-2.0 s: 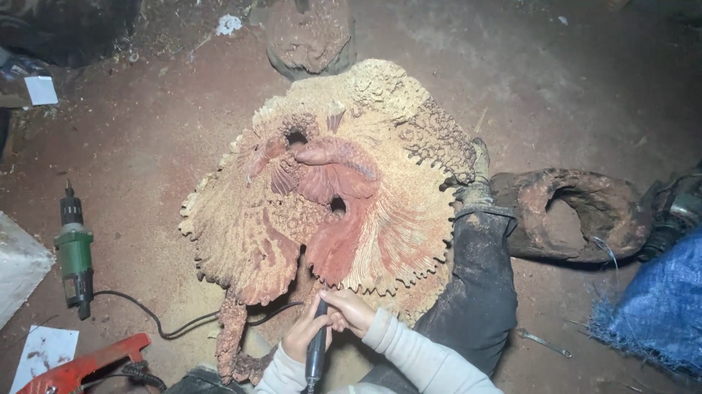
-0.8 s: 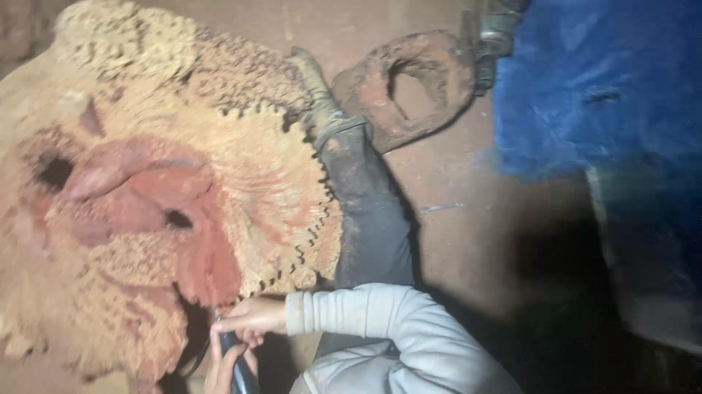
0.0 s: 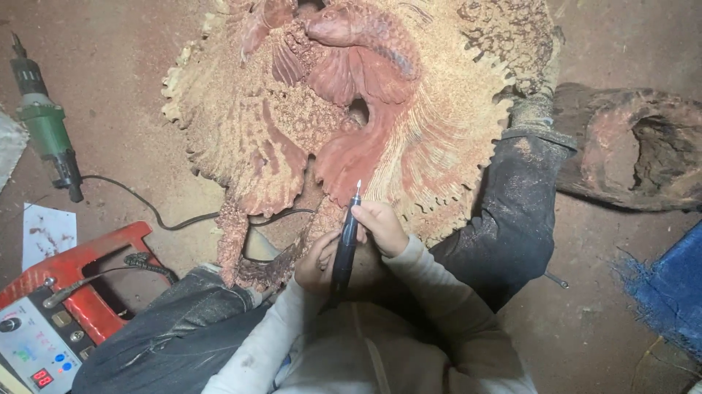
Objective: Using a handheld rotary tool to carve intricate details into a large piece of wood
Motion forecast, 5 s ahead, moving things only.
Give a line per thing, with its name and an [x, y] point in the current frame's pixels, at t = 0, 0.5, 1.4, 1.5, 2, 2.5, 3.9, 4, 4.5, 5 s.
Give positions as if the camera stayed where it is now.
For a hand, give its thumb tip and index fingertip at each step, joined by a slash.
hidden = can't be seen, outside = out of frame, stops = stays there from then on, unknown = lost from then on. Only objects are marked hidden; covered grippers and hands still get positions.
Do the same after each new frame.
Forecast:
dark blue rotary carving handpiece: [347, 243] [331, 244] [348, 217] [348, 216] [337, 225] [330, 235] [329, 232] [329, 232] [325, 233] [320, 236]
left hand: [338, 256]/[335, 232] [336, 242]/[337, 227] [362, 212]/[365, 207] [360, 212]/[365, 208] [355, 217]/[356, 213] [348, 225]/[350, 226] [346, 219]/[348, 220] [346, 219]/[346, 221] [340, 222]/[340, 223] [336, 225]/[336, 226]
right hand: [354, 207]/[352, 219] [345, 205]/[339, 217] [360, 184]/[351, 199] [360, 184]/[350, 200] [349, 192]/[336, 208] [338, 209]/[330, 227] [344, 206]/[331, 220] [344, 207]/[331, 221] [342, 207]/[329, 223] [337, 211]/[323, 225]

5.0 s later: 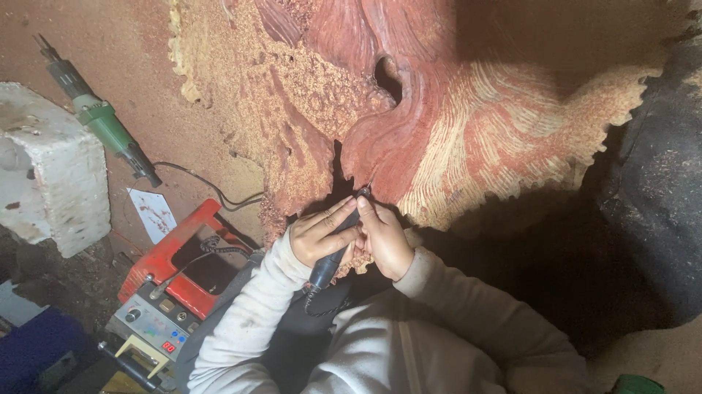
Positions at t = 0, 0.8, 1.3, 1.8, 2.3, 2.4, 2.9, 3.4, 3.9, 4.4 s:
dark blue rotary carving handpiece: [339, 242] [334, 244] [329, 251] [323, 257] [330, 244] [331, 243] [325, 250] [328, 251] [342, 231] [411, 215]
left hand: [351, 235]/[353, 234] [348, 237]/[352, 233] [348, 244]/[350, 239] [340, 253]/[344, 245] [348, 236]/[352, 232] [348, 237]/[353, 231] [345, 243]/[348, 239] [343, 243]/[349, 236] [355, 225]/[358, 223] [425, 210]/[430, 202]
right hand: [364, 196]/[350, 213] [358, 198]/[346, 218] [356, 202]/[345, 223] [350, 209]/[339, 230] [357, 197]/[347, 218] [358, 198]/[347, 218] [354, 206]/[342, 225] [355, 206]/[341, 224] [367, 187]/[350, 200] [419, 159]/[409, 171]

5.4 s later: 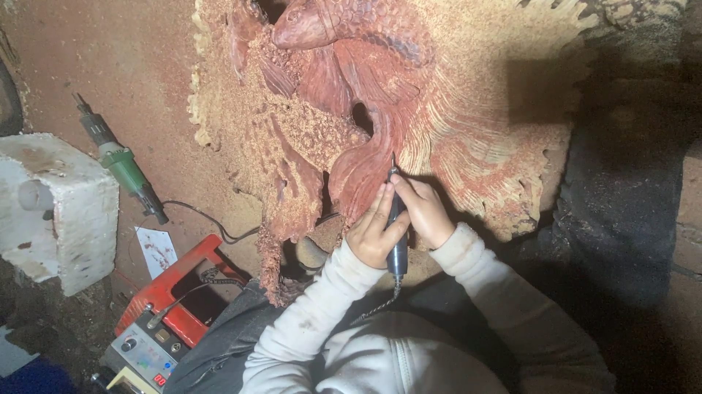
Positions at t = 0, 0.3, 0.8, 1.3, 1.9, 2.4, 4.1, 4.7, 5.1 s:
dark blue rotary carving handpiece: [397, 223] [400, 218] [407, 215] [410, 210] [414, 209] [432, 205] [475, 162] [438, 207] [426, 230]
yellow lighter: hidden hidden hidden [370, 51] [370, 51] [393, 69] hidden hidden hidden
left hand: [406, 217]/[409, 212] [410, 210]/[410, 204] [416, 204]/[418, 202] [417, 201]/[418, 197] [351, 112]/[366, 67] [400, 84]/[395, 62] outside outside [393, 279]/[388, 267]
right hand: [397, 176]/[384, 190] [397, 170]/[385, 185] [398, 160]/[391, 169] [401, 158]/[394, 164] [421, 157]/[403, 170] [439, 162]/[421, 172] [489, 112]/[476, 123] [445, 155]/[427, 167] [438, 179]/[418, 187]

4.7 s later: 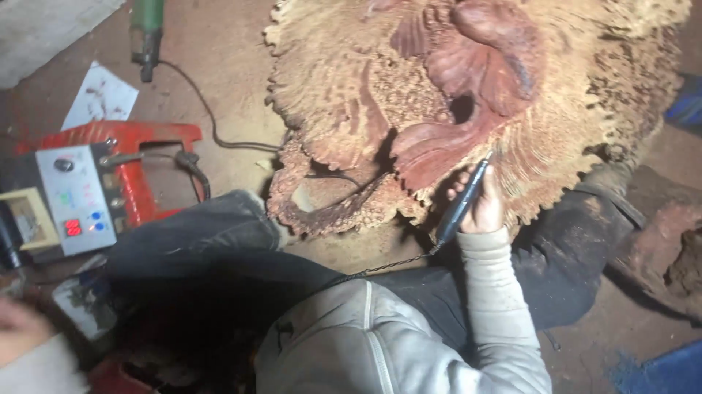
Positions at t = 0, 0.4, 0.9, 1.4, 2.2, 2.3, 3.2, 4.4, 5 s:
dark blue rotary carving handpiece: [462, 201] [453, 210] [461, 215] [471, 204] [489, 200] [488, 199] [472, 205] [444, 210] [433, 214]
left hand: outside/[18, 316] [401, 238]/[402, 227] [438, 231]/[448, 213] [502, 227]/[486, 216] [523, 208]/[510, 211] [524, 209]/[510, 211] [499, 214]/[484, 217] [480, 218]/[466, 222] [473, 220]/[460, 223]
right hand: [496, 166]/[474, 169] [489, 178]/[467, 177] [485, 182]/[467, 185] [474, 164]/[459, 164] [483, 162]/[471, 177] [482, 162]/[470, 176] [473, 167]/[460, 180] [448, 180]/[430, 187] [437, 185]/[419, 190]

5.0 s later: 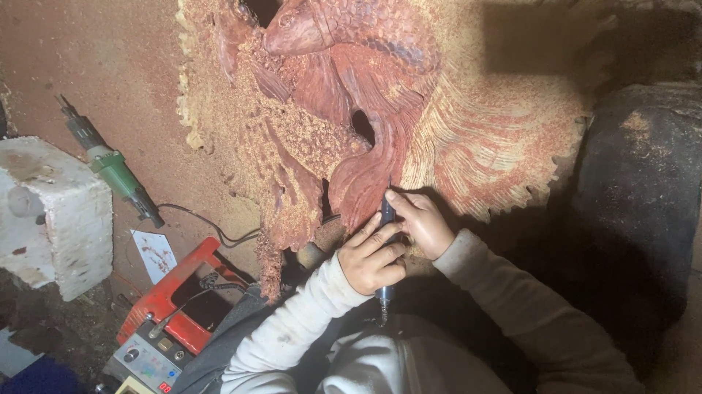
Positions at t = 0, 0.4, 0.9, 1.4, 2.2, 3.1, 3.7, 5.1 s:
dark blue rotary carving handpiece: [386, 247] [383, 249] [381, 250] [376, 253] [371, 258] [367, 258] [364, 261] [358, 266]
left hand: [410, 256]/[400, 263] [407, 258]/[397, 265] [405, 261]/[394, 267] [399, 261]/[388, 269] [392, 266]/[382, 270] [388, 265]/[378, 273] [387, 267]/[375, 275] [379, 272]/[371, 280]
right hand: [393, 194]/[384, 205] [392, 197]/[381, 207] [389, 199]/[379, 210] [388, 200]/[379, 212] [381, 202]/[377, 220] [376, 202]/[377, 224] [374, 207]/[372, 228] [364, 211]/[364, 232]

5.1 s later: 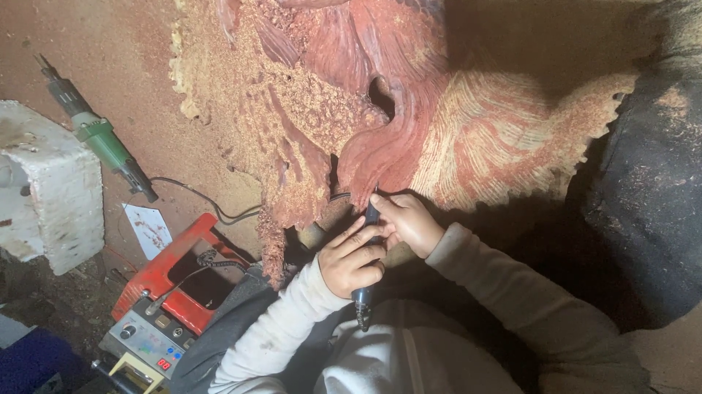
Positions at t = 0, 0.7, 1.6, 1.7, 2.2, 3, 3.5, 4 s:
dark blue rotary carving handpiece: [366, 252] [374, 255] [370, 253] [369, 253] [366, 256] [362, 264] [360, 273] [357, 273]
left hand: [390, 259]/[380, 267] [400, 261]/[389, 273] [393, 254]/[383, 266] [392, 253]/[382, 267] [389, 261]/[378, 269] [382, 261]/[374, 274] [379, 269]/[374, 282] [376, 278]/[368, 286]
right hand: [373, 193]/[372, 215] [376, 205]/[378, 227] [379, 198]/[378, 217] [380, 199]/[378, 217] [377, 202]/[375, 222] [373, 210]/[372, 227] [368, 216]/[367, 235] [366, 219]/[362, 242]

